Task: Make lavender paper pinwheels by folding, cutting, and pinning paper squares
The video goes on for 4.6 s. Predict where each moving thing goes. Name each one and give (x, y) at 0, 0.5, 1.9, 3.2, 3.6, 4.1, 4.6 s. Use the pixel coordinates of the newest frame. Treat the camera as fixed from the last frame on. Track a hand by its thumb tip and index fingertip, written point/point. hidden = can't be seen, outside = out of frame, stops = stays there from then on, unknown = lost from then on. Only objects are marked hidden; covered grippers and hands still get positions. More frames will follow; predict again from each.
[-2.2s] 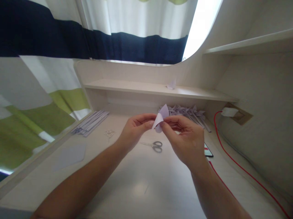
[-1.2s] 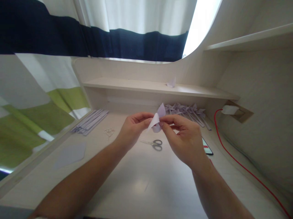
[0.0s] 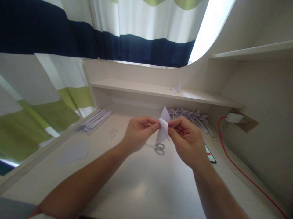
lavender paper pinwheel head: (163, 125) (163, 124) (163, 124) (163, 131) (155, 155) (147, 179) (145, 207)
left hand: (163, 125)/(162, 124) (163, 124)/(164, 123) (160, 124)/(162, 122) (156, 131)/(161, 130) (150, 153)/(153, 155) (142, 179)/(145, 178) (136, 201)/(139, 201)
right hand: (167, 127)/(167, 128) (167, 125)/(166, 126) (165, 127)/(162, 128) (160, 132)/(159, 134) (153, 156)/(155, 158) (148, 182)/(146, 181) (141, 205)/(142, 203)

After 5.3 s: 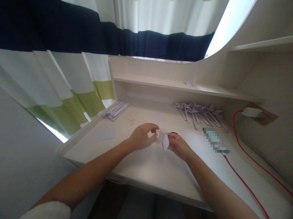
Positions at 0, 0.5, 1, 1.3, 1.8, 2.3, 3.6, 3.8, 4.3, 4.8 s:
lavender paper pinwheel head: (163, 139) (166, 136) (167, 137) (171, 133) (176, 131) (173, 133) (175, 142) (178, 143) (174, 147) (175, 149)
rolled lavender paper stick: hidden hidden (122, 105) (135, 105) (153, 139) (152, 144) (164, 136) (167, 136) (165, 141) (166, 143)
left hand: (155, 134)/(159, 130) (124, 110)/(122, 108) (126, 106)/(124, 105) (135, 108)/(134, 108) (159, 134)/(162, 133) (160, 136)/(163, 131) (160, 138)/(166, 134) (162, 136)/(170, 133) (162, 142)/(170, 138) (162, 144)/(169, 139)
right hand: (164, 137)/(162, 140) (165, 135)/(163, 139) (167, 135)/(165, 137) (173, 130)/(170, 133) (179, 129)/(176, 132) (174, 132)/(173, 137) (178, 142)/(176, 143) (183, 142)/(179, 142) (179, 148)/(177, 146) (180, 148)/(178, 149)

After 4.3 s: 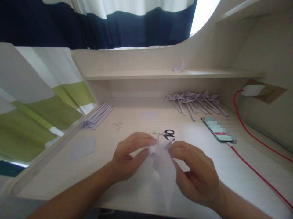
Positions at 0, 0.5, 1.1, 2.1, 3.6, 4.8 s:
lavender paper pinwheel head: (163, 159) (166, 161) (163, 160) (163, 160) (148, 107) (212, 98)
rolled lavender paper stick: (152, 150) (154, 152) (152, 159) (153, 158) (159, 137) (215, 107)
left hand: (148, 152)/(157, 145) (149, 155)/(156, 146) (151, 161)/(156, 153) (151, 158)/(160, 151) (148, 112)/(150, 114) (156, 132)/(158, 130)
right hand: (172, 160)/(165, 160) (173, 160)/(169, 164) (170, 162)/(166, 163) (168, 161)/(163, 163) (164, 153)/(169, 163) (204, 104)/(207, 103)

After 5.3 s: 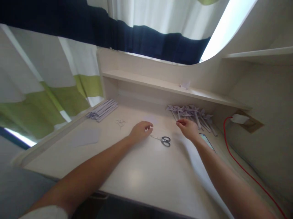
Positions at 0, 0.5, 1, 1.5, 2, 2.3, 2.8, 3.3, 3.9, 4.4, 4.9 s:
lavender paper square: (87, 137) (87, 137) (87, 137) (87, 137) (86, 141) (90, 135) (141, 139) (166, 128) (162, 137) (160, 149) (160, 145)
right hand: (178, 123)/(178, 123) (163, 142)/(163, 142) (164, 143)/(164, 142) (164, 144)/(163, 142) (164, 143)/(164, 142) (164, 143)/(164, 142) (152, 144)/(150, 139) (173, 132)/(172, 134) (180, 137)/(179, 133) (166, 152)/(164, 149) (167, 146)/(167, 148)

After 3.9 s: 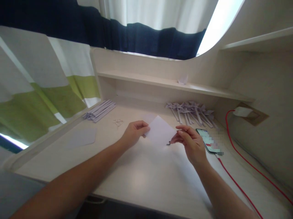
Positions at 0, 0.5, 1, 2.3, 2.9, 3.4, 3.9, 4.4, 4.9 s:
lavender paper square: (159, 133) (158, 145) (158, 141) (157, 144) (160, 140) (160, 142) (161, 144) stops
left hand: (150, 129)/(149, 131) (155, 139)/(153, 142) (156, 135)/(156, 138) (156, 138)/(158, 142) (158, 139)/(160, 138) (158, 140)/(159, 142) (157, 142)/(160, 142) (158, 142)/(161, 143) (159, 143)/(162, 144)
right hand: (179, 131)/(177, 128) (164, 148)/(162, 145) (165, 142)/(165, 144) stops

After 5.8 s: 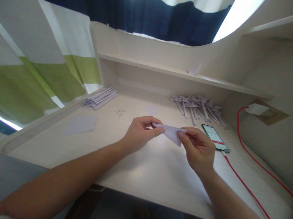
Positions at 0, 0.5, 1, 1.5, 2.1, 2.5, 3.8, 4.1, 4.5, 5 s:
lavender paper square: (172, 133) (172, 134) (169, 127) (172, 129) (170, 131) (169, 131) (165, 139) (167, 138) stops
left hand: (166, 130)/(163, 129) (165, 130)/(163, 130) (163, 128)/(163, 128) (165, 135)/(165, 134) (166, 130)/(166, 134) (164, 128)/(164, 133) (165, 132)/(166, 137) stops
right hand: (179, 134)/(179, 133) (178, 132)/(180, 135) (175, 132)/(179, 125) (180, 131)/(181, 127) (178, 131)/(180, 129) (178, 130)/(180, 129) (172, 137)/(174, 137) (174, 135)/(176, 135) (172, 136)/(174, 133) (172, 136)/(172, 135)

